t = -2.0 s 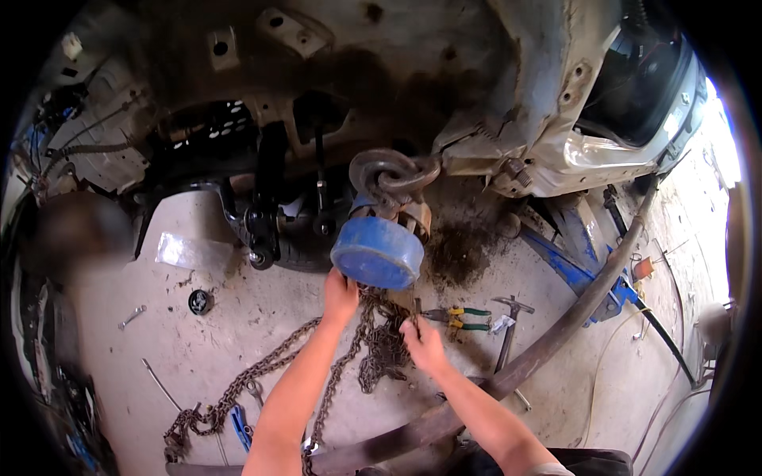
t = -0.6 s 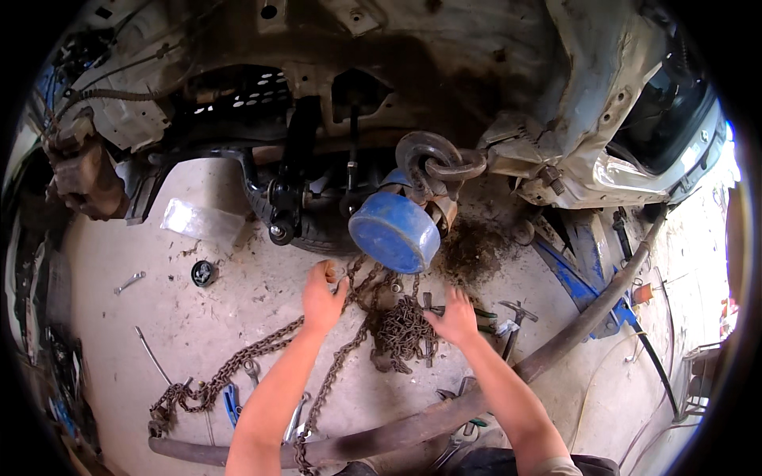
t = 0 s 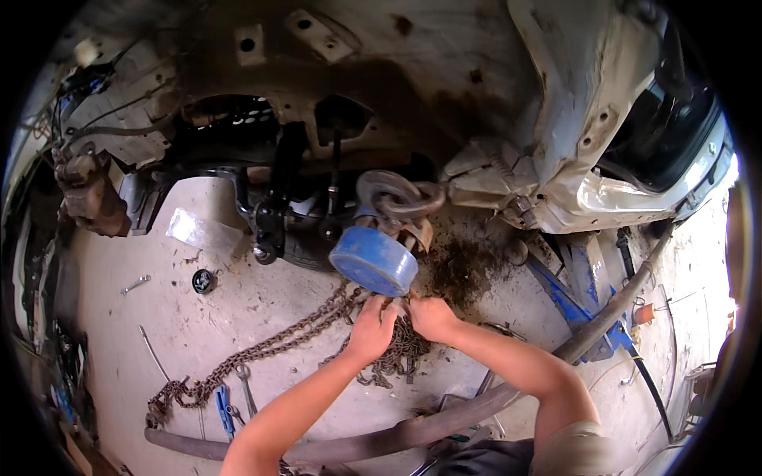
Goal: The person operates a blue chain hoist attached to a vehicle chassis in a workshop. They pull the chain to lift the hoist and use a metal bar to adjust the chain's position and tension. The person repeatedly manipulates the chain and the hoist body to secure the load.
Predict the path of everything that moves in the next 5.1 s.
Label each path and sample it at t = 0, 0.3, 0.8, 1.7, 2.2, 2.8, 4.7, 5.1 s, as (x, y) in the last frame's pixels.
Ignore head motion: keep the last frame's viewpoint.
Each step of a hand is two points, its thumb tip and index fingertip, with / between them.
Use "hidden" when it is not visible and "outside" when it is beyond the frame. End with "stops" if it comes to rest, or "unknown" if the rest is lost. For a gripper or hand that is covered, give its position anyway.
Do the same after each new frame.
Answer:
blue chain hoist: (379, 248) (370, 258) (352, 255) (361, 254) (361, 250) (367, 248) (368, 254) (370, 241)
thin hoist hand chain: (401, 339) (375, 343) (390, 339) (398, 350) (425, 339) (449, 341) (482, 333) (469, 335)
left hand: (397, 307)/(390, 300) (421, 297)/(420, 301) (460, 372)/(448, 372) (439, 315)/(429, 317) (461, 378)/(456, 375) (470, 387)/(467, 381) (476, 330)/(459, 326) (445, 333)/(434, 326)
right hand: (406, 312)/(410, 307) (439, 358)/(437, 351) (428, 311)/(427, 310) (462, 357)/(463, 356) (441, 299)/(444, 302) (438, 280)/(436, 299) (466, 277)/(456, 290) (481, 339)/(489, 343)

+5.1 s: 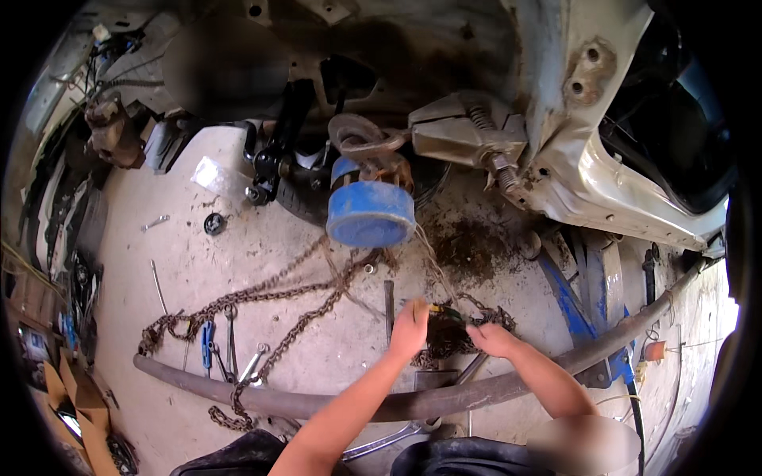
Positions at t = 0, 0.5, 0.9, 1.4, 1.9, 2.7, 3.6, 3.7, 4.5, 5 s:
blue chain hoist: (370, 202) (389, 217) (387, 195) (374, 213) (360, 202) (369, 204) (357, 207) (351, 210) (356, 211) (366, 206)
thin hoist hand chain: (458, 321) (451, 319) (461, 313) (449, 313) (453, 314) (459, 311) (450, 307) (461, 311) (466, 312) (456, 308)
left hand: (428, 310)/(420, 302) (466, 347)/(450, 326) (436, 260)/(436, 258) (451, 353)/(445, 344) (450, 285)/(440, 283) (444, 263)/(454, 279) (433, 261)/(433, 260) (450, 285)/(446, 289) (468, 284)/(454, 283) (429, 277)/(427, 271)
right hand: (469, 327)/(478, 334) (438, 233)/(419, 256) (474, 342)/(484, 342) (445, 273)/(444, 280) (465, 314)/(474, 317) (471, 316)/(486, 330) (485, 342)/(497, 345) (484, 312)/(490, 315) (482, 293)/(489, 301) (477, 316)/(490, 334)

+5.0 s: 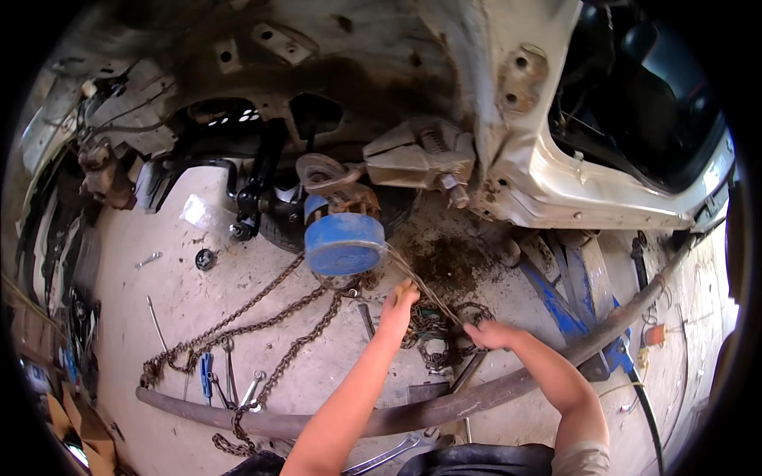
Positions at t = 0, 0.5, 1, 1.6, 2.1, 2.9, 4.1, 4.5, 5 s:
blue chain hoist: (344, 232) (342, 236) (345, 230) (353, 227) (348, 236) (348, 231) (348, 234) (356, 233) (360, 236)
thin hoist hand chain: (441, 321) (435, 334) (455, 330) (449, 330) (432, 333) (424, 331) (451, 332) (435, 326) (436, 310)
green and yellow tin snips: (417, 317) (417, 317) (417, 317) (417, 317) (417, 317) (290, 283) (220, 266) stops
left hand: (410, 294)/(408, 289) (457, 373)/(449, 371) (444, 294)/(433, 294) (401, 275)/(409, 276) (445, 369)/(436, 357) (313, 280)/(313, 280) (411, 262)/(413, 265) (461, 345)/(454, 351) (420, 274)/(418, 265)
right hand: (464, 327)/(479, 343) (416, 266)/(411, 292) (471, 308)/(483, 312) (467, 346)/(481, 357) (413, 272)/(410, 298) (416, 275)/(419, 292) (468, 352)/(474, 349) (417, 252)/(405, 276) (462, 328)/(475, 341)

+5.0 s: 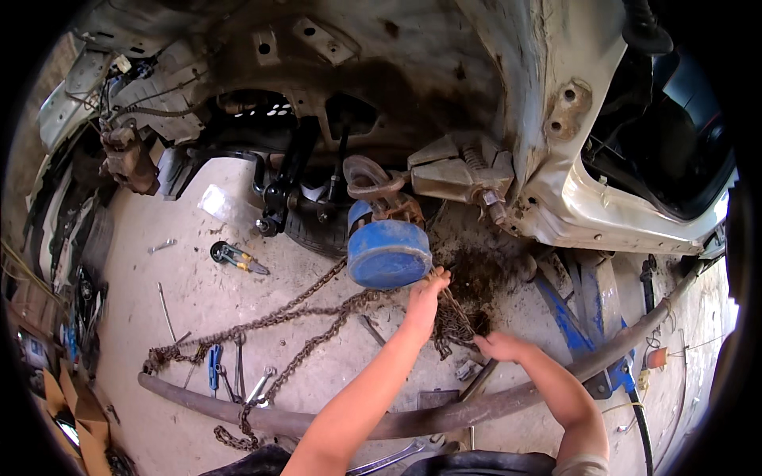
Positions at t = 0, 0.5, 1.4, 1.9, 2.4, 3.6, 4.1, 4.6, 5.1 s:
blue chain hoist: (387, 240) (383, 242) (370, 240) (364, 237) (365, 235) (369, 236) (369, 238) stops
thin hoist hand chain: (455, 319) (435, 321) (431, 320) (453, 326) (428, 314) (431, 318) (431, 311) (456, 329) (456, 342)
left hand: (445, 282)/(442, 273) (484, 376)/(476, 373) (475, 385)/(468, 380) (446, 283)/(452, 287) (394, 323)/(389, 317) (372, 336)/(351, 322) (461, 319)/(453, 323) (437, 307)/(431, 297) (478, 385)/(468, 378)
right hand: (477, 338)/(488, 352) (457, 263)/(447, 292) (444, 285)/(440, 306) (503, 352)/(518, 353) (433, 281)/(437, 297) (446, 300)/(446, 307) (477, 333)/(479, 334) (492, 347)/(498, 354) (440, 283)/(432, 299)

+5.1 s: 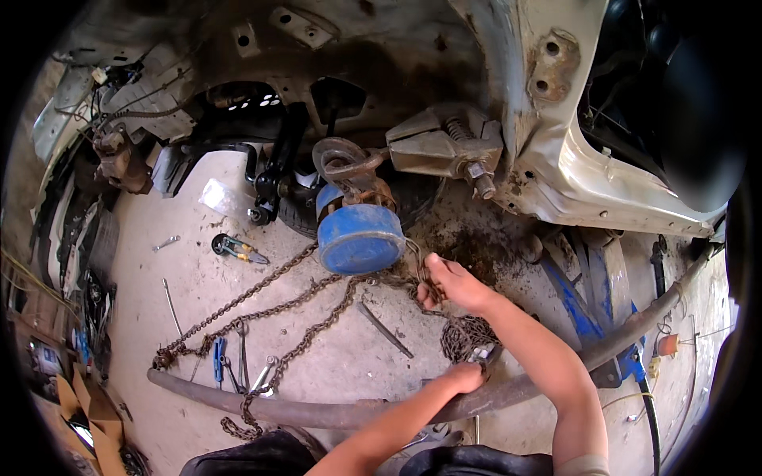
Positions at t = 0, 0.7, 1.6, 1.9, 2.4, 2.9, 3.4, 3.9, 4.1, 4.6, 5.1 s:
blue chain hoist: (358, 226) (359, 227) (357, 234) (352, 224) (333, 222) stops
thin hoist hand chain: (458, 327) (478, 325) (467, 315) (466, 322) stops
rusty load chain with hook: (244, 307) (244, 307) (244, 307) (244, 307) (244, 307) (237, 333) (227, 336) (216, 344) stops
left hand: (482, 372)/(473, 364) (491, 352)/(480, 343) (449, 302)/(438, 298) (424, 353)/(421, 329) (200, 368)/(197, 367) (195, 348)/(199, 355) (200, 339)/(202, 347) (196, 360)/(200, 361) (195, 361)/(199, 365) (192, 355)/(195, 354) (198, 354)/(201, 360)
right hand: (437, 266)/(430, 283) (447, 250)/(446, 278) (427, 242)/(419, 274) (425, 260)/(430, 273) (435, 296)/(451, 285) (201, 340)/(200, 329) (173, 351)/(182, 347) (183, 347)/(192, 342) (186, 348)/(195, 342) (176, 354)/(186, 350) (178, 349)/(189, 344)

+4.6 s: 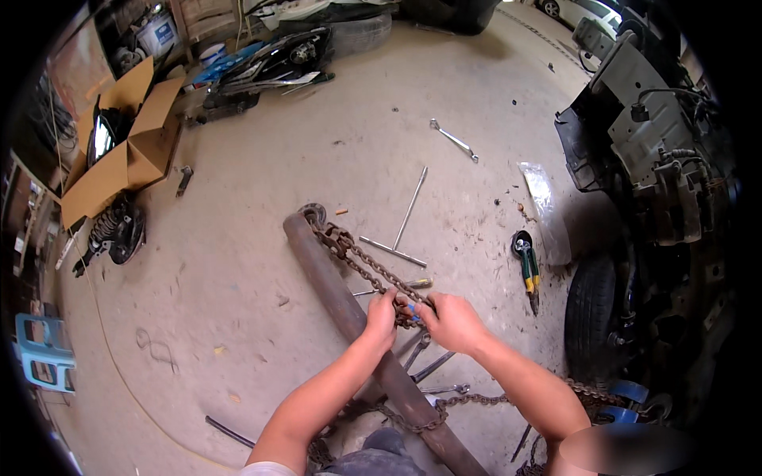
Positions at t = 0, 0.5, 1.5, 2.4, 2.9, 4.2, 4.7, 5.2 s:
rusty load chain with hook: (399, 288) (396, 288) (419, 300) (417, 306) (404, 291) (410, 297) (458, 326) (467, 313)
left hand: (393, 289)/(401, 295) (420, 314)/(418, 325) (387, 273)/(393, 274) (390, 271)/(395, 279) (412, 303)/(417, 314) (434, 303)/(437, 313) (367, 269)/(374, 267) (391, 262)/(391, 268)
right hand: (420, 306)/(432, 313) (406, 283)/(417, 289) (452, 327)/(464, 333) (454, 338)/(467, 348) (437, 316)/(446, 324) (436, 332)/(447, 337) (574, 404)/(581, 408) (540, 342)/(544, 340)

